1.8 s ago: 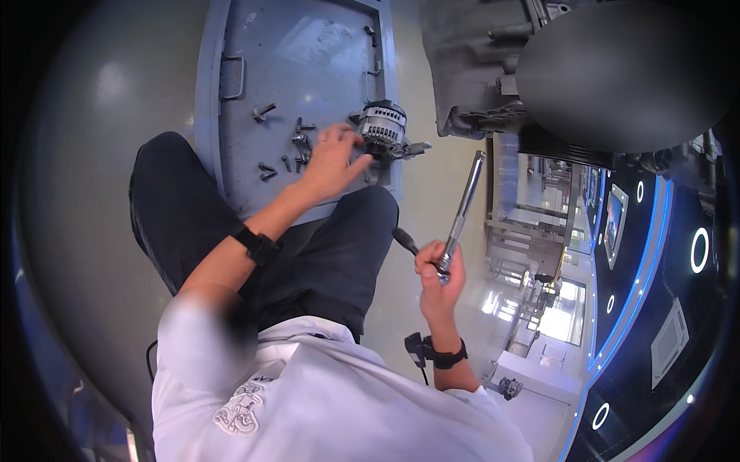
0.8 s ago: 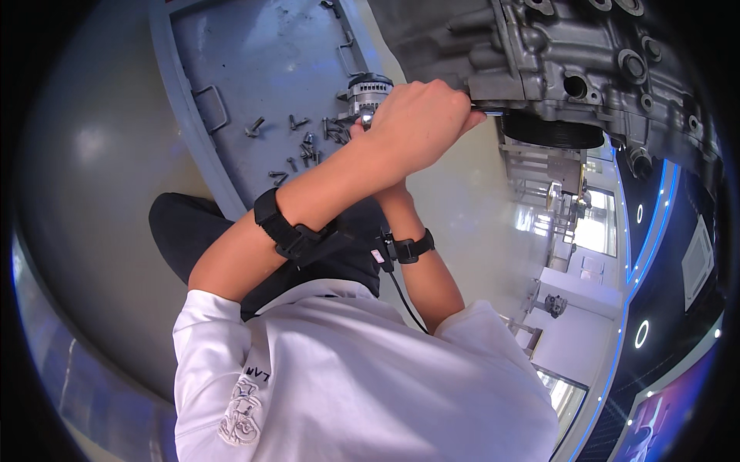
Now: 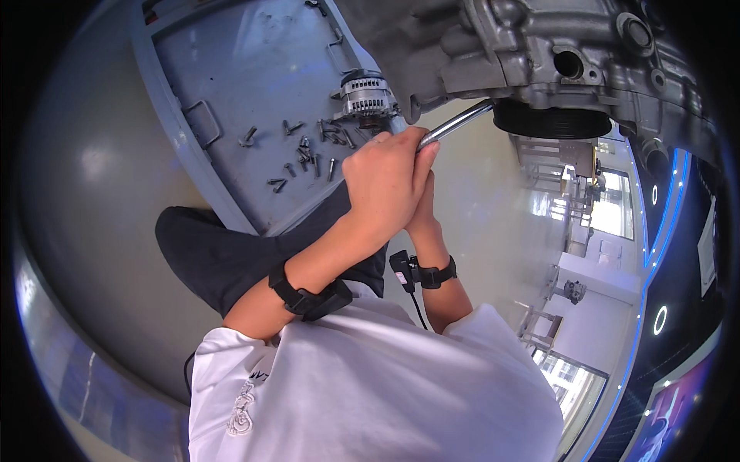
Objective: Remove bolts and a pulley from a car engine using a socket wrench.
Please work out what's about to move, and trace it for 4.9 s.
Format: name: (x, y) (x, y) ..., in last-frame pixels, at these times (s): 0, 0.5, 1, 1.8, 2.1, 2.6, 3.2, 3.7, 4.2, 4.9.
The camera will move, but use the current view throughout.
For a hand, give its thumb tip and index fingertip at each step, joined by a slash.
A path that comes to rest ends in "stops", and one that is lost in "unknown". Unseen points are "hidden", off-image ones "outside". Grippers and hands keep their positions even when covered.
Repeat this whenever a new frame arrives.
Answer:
chrome socket extension bar: (437, 132) (449, 127) (433, 103) (445, 98) (438, 89) (423, 83) (401, 77) (414, 87) (351, 95) (287, 169)
left hand: (439, 141)/(426, 134) (445, 142)/(426, 142) (428, 119)/(401, 111) (431, 106)/(409, 98) (437, 106)/(405, 91) (428, 97)/(400, 85) (410, 92)/(384, 87) (415, 95)/(391, 90) (356, 122)/(333, 141) (308, 148)/(315, 161)
right hand: (378, 173)/(385, 159) (389, 165)/(396, 150) (397, 115)/(373, 102) (397, 105)/(382, 91) (376, 93)/(360, 76) (333, 87)/(340, 71) (317, 82)/(328, 69) (316, 89)/(327, 77) (293, 153)/(307, 139) (364, 239)/(359, 236)

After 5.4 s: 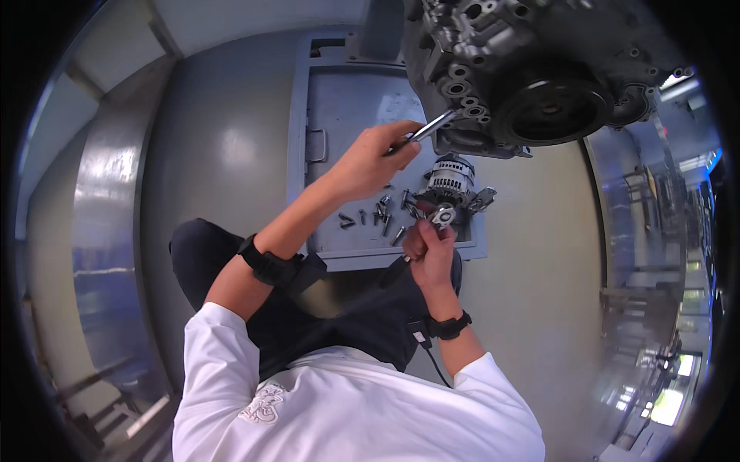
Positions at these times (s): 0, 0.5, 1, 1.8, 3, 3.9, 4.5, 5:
chrome socket extension bar: (417, 134) (467, 152) (460, 142) (453, 127) (451, 126) (443, 122) (429, 110) (433, 106)
ratchet wrench with black handle: (423, 241) (409, 261) (385, 275) (412, 198) (370, 193) (384, 180) (412, 244) (412, 241)
left hand: (424, 151)/(429, 136) (460, 151)/(455, 155) (461, 146)/(447, 148) (450, 135)/(433, 132) (456, 136)/(432, 146) (421, 139)/(414, 142) (413, 130)/(410, 131) (416, 130)/(412, 130)
right hand: (428, 219)/(423, 203) (440, 238)/(440, 229) (412, 258)/(417, 246) (462, 190)/(440, 196) (388, 157)/(395, 152) (411, 164)/(403, 168) (431, 313)/(423, 290) (419, 312)/(414, 288)

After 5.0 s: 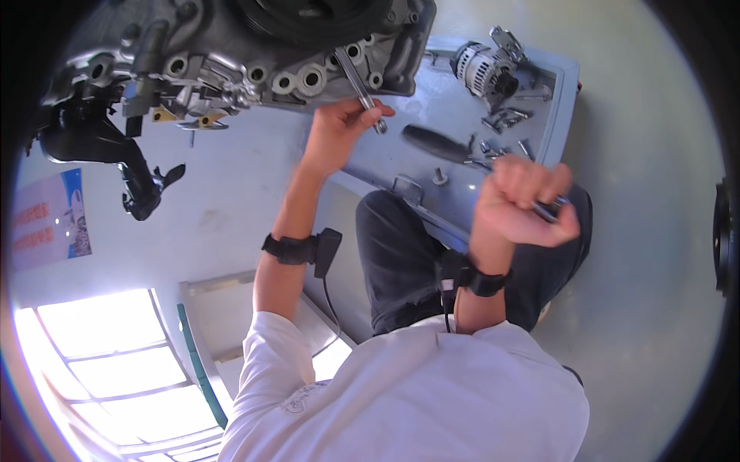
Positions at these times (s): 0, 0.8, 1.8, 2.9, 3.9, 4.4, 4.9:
chrome socket extension bar: (360, 88) (349, 91) (339, 101) (335, 102) (346, 97) (351, 116) (349, 101)
ratchet wrench with black handle: (488, 167) (467, 170) (477, 177) (471, 171) (461, 154) (431, 174) (483, 179)
left hand: (380, 111)/(385, 111) (373, 115)/(378, 115) (365, 116)/(370, 119) (361, 119)/(367, 121) (366, 119)/(373, 119) (368, 126)/(376, 123) (366, 117)/(373, 116)
right hand: (570, 209)/(542, 196) (554, 211)/(523, 197) (561, 222)/(532, 208) (559, 217)/(525, 199) (559, 203)/(525, 189) (510, 186)/(482, 181) (575, 219)/(539, 208)

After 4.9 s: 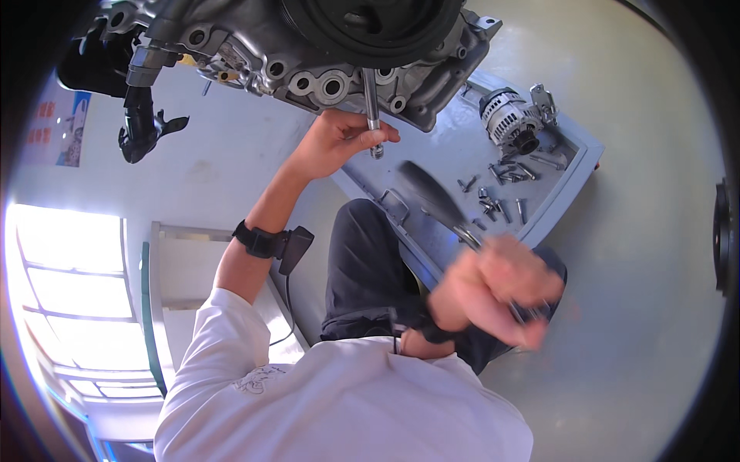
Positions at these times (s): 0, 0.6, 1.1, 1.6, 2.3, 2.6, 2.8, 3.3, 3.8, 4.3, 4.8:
chrome socket extension bar: (372, 110) (369, 109) (375, 113) (380, 108) (440, 94) (435, 99) (438, 93) (449, 89) (452, 97) (419, 94) (396, 119)
ratchet wrench with black handle: (474, 243) (475, 239) (436, 217) (472, 241) (518, 304) (497, 297) (487, 299) (495, 295) (500, 280) (481, 209) (475, 199)
left hand: (384, 133)/(391, 132) (382, 131)/(391, 132) (384, 136)/(387, 138) (382, 124)/(393, 140) (442, 99)/(435, 110) (435, 101)/(439, 113) (439, 94)/(441, 110) (450, 92)/(451, 111) (451, 100)/(447, 114) (420, 100)/(419, 126) (404, 108)/(407, 127)
right hand: (544, 313)/(515, 288) (538, 308)/(518, 279) (515, 278)/(488, 258) (533, 280)/(515, 262) (549, 293)/(548, 301) (516, 289)/(523, 297) (503, 293)/(512, 300) (505, 293)/(520, 301) (560, 234)/(545, 250) (562, 183)/(535, 197) (532, 231)/(505, 225)

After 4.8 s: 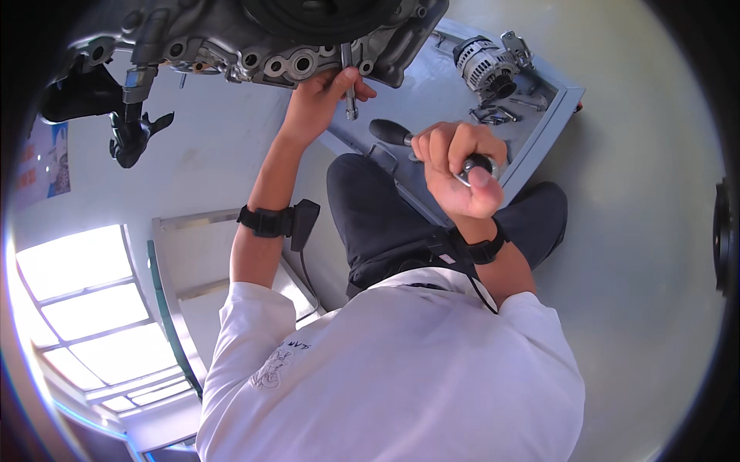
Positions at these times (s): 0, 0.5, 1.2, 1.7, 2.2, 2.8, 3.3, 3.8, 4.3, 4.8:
chrome socket extension bar: (349, 79) (358, 68) (396, 52) (413, 53) (387, 48) (372, 63) (364, 66) (367, 59) (364, 61) (362, 65)
ratchet wrench with black handle: (425, 146) (430, 153) (444, 153) (406, 235) (436, 198) (439, 160) (459, 189) (451, 179) (428, 155) (456, 179)
left hand: (354, 67)/(362, 84) (367, 61)/(374, 78) (397, 56)/(409, 76) (402, 62)/(425, 68) (385, 52)/(397, 70) (368, 52)/(385, 68) (361, 54)/(379, 74) (358, 50)/(377, 72) (352, 53)/(377, 70) (345, 53)/(374, 67)
right hand: (484, 172)/(462, 167) (439, 112)/(458, 124) (497, 224)/(475, 225) (449, 255)/(437, 261) (512, 264)/(479, 248) (498, 190)/(455, 181) (506, 216)/(464, 205) (499, 203)/(457, 195) (483, 171)/(442, 172) (497, 194)/(459, 192)

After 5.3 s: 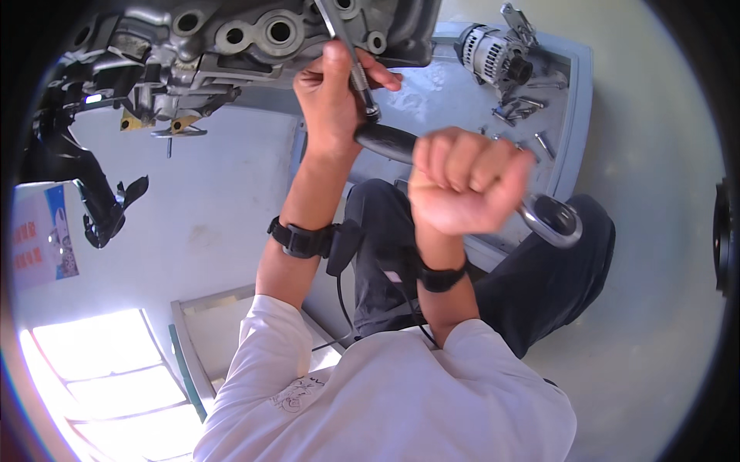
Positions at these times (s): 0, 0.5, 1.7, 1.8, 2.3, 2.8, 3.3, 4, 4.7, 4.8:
chrome socket extension bar: (349, 55) (362, 55) (375, 55) (373, 61) (372, 57) (394, 66) (464, 184) (489, 185) (562, 134) (570, 59)
ratchet wrench with black handle: (471, 171) (490, 188) (520, 192) (500, 179) (489, 169) (687, 118) (527, 208) (521, 209) (602, 108) (625, 49)
left hand: (333, 36)/(377, 62) (338, 36)/(381, 62) (364, 37)/(394, 65) (361, 44)/(391, 72) (356, 42)/(390, 73) (379, 50)/(403, 80) (472, 183)/(469, 196) (489, 192)/(487, 195) (568, 135)/(551, 116) (571, 77)/(549, 52)
right hand: (567, 192)/(514, 205) (593, 218)/(535, 226) (596, 206)/(542, 221) (573, 182)/(520, 201) (559, 171)/(508, 190) unknown

